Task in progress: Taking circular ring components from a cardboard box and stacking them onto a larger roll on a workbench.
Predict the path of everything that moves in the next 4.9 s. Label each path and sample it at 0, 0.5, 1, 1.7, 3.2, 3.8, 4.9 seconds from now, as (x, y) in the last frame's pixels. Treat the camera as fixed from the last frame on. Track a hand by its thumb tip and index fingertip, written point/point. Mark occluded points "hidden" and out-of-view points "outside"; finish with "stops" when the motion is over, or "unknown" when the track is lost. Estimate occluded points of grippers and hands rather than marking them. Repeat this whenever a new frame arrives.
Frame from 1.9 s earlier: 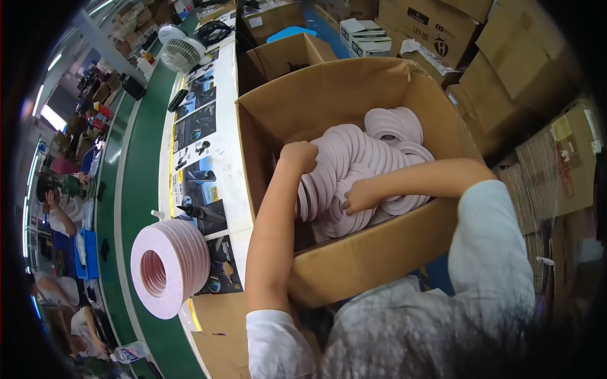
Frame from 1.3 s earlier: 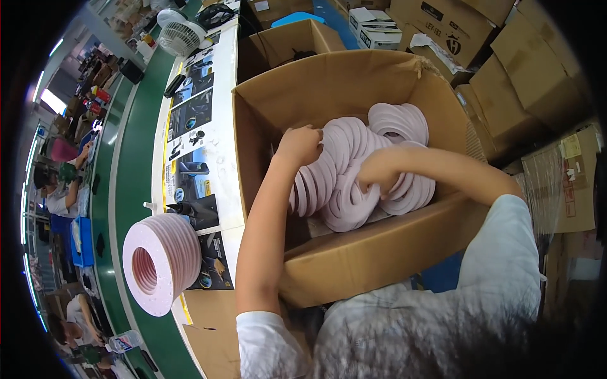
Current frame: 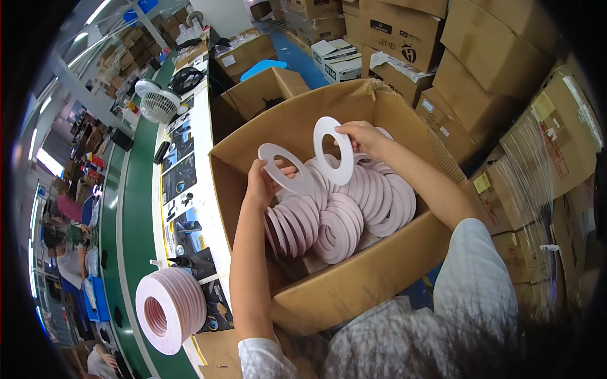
pale pink flat ring: (285, 170) (280, 172) (281, 167) (270, 197) (280, 185) (277, 157) (280, 165)
pale pink flat ring: (333, 151) (340, 146) (349, 147) (349, 158) (343, 134) (338, 131) (337, 139)
left hand: (263, 158)/(284, 164) (267, 164)/(276, 166) (267, 162)/(276, 162) (294, 199)/(291, 200) (275, 174)/(276, 181) (275, 165)/(271, 163) (284, 166)/(280, 169)
right hand: (337, 130)/(335, 135) (344, 123)/(340, 128) (343, 152)/(340, 145) (364, 162)/(361, 162) (351, 136)/(345, 128) (354, 138)/(349, 130) (360, 137)/(351, 137)

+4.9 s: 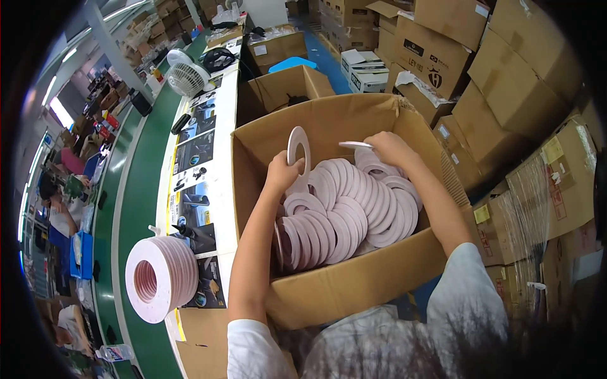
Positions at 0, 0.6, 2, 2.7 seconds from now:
pale pink flat ring: (299, 158) (324, 191) (151, 265) (162, 254)
pale pink flat ring: (357, 145) (326, 188) (154, 267) (165, 256)
left hand: (303, 160)/(297, 162) (326, 157)/(334, 180) (314, 141)/(317, 136) (332, 159)/(333, 153)
right hand: (378, 147)/(370, 146) (340, 181)/(336, 173) (148, 245)/(151, 227) (163, 245)/(161, 223)

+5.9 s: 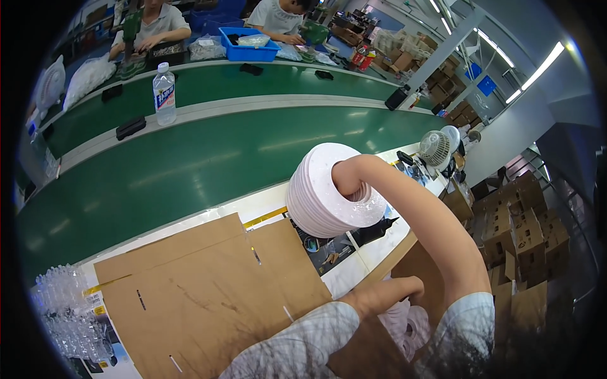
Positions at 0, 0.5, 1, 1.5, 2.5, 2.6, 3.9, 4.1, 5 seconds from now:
pale pink flat ring: hidden hidden hidden hidden hidden hidden (407, 300) (404, 305) (423, 309)
right hand: (342, 191)/(336, 192) (354, 188)/(338, 192) (406, 206)/(395, 193) (407, 330)/(408, 325) (375, 332)/(379, 324) (375, 332)/(379, 324) (421, 300)/(418, 301) (420, 298)/(410, 300) (434, 304)/(430, 304)

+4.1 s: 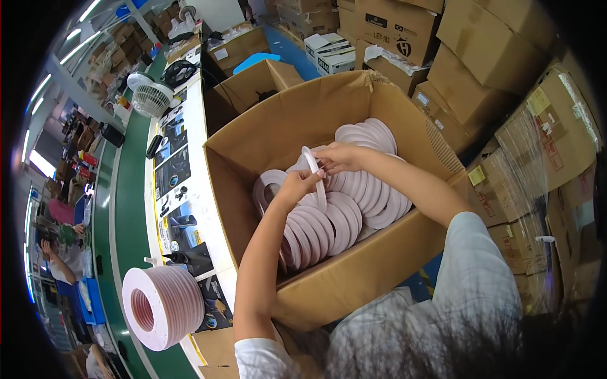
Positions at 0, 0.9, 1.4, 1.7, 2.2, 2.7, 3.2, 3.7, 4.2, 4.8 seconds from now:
pale pink flat ring: (313, 179) (294, 168) (302, 174) (292, 161) (283, 168) (285, 164) (291, 169) (291, 178) (268, 158) (283, 169)
pale pink flat ring: (317, 177) (329, 150) (330, 144) (332, 150) (325, 115) (331, 113) (344, 101) (337, 124) (319, 129) (322, 142)
left hand: (322, 171)/(322, 181) (286, 181)/(292, 163) (300, 167)/(306, 166) (283, 155)/(296, 156) (280, 155)/(293, 156) (286, 165)/(295, 161) (294, 175)/(298, 163) (288, 169)/(291, 171) (274, 184)/(275, 176) (282, 188)/(284, 187)
right hand: (311, 153)/(314, 162) (327, 131)/(326, 137) (334, 121)/(327, 126) (328, 126)/(325, 136) (336, 105)/(327, 106) (343, 99)/(334, 97) (356, 91)/(350, 88) (351, 120)/(345, 119) (337, 146)/(329, 142) (342, 144)/(338, 141)

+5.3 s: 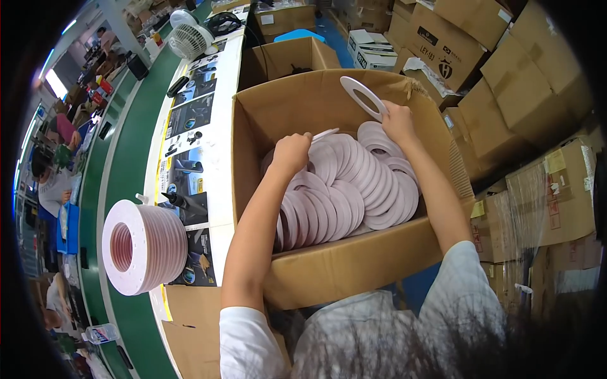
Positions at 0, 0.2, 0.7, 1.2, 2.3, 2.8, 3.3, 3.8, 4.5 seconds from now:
pale pink flat ring: (321, 136) (312, 114) (314, 160) (274, 96) (318, 150) (331, 158) (283, 45) (110, 237) (119, 246)
pale pink flat ring: (364, 99) (365, 116) (378, 110) (321, 126) (322, 144) (338, 150) (307, 36) (129, 214) hidden
left hand: (301, 146)/(304, 142) (296, 130)/(298, 125) (313, 164)/(316, 163) (268, 114)/(269, 108) (321, 122)/(322, 130) (342, 152)/(337, 133) (297, 105)/(295, 112) (339, 124)/(328, 117) (323, 169)/(323, 167)
right hand: (388, 112)/(381, 107) (390, 122)/(383, 117) (401, 115)/(394, 107) (351, 160)/(346, 156) (346, 140)/(341, 130) (345, 141)/(341, 112) (295, 26)/(293, 9) (129, 199)/(135, 177) (155, 148)/(187, 133)

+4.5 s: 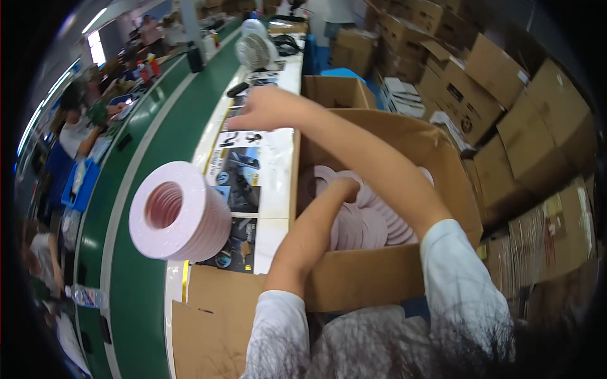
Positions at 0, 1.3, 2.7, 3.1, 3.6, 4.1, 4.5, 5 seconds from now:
pale pink flat ring: hidden (368, 231) (359, 169) (360, 167) (337, 168) (349, 151) (344, 185) (351, 180)
pale pink flat ring: hidden hidden (392, 170) (402, 170) (394, 159) (406, 153) (399, 180) (406, 161)
left hand: (359, 195)/(358, 194) (343, 205)/(343, 204) (361, 161)/(360, 168) (353, 154)/(354, 160) (336, 171)/(336, 169) (345, 174)/(344, 175) (348, 186)/(349, 186) (352, 190)/(351, 190)
right hand: (236, 128)/(265, 127) (375, 224)/(372, 204) (406, 158)/(398, 152) (407, 161)/(400, 152) (412, 167)/(409, 161) (413, 179)/(409, 176) (413, 178)/(410, 172) (420, 174)/(419, 172)

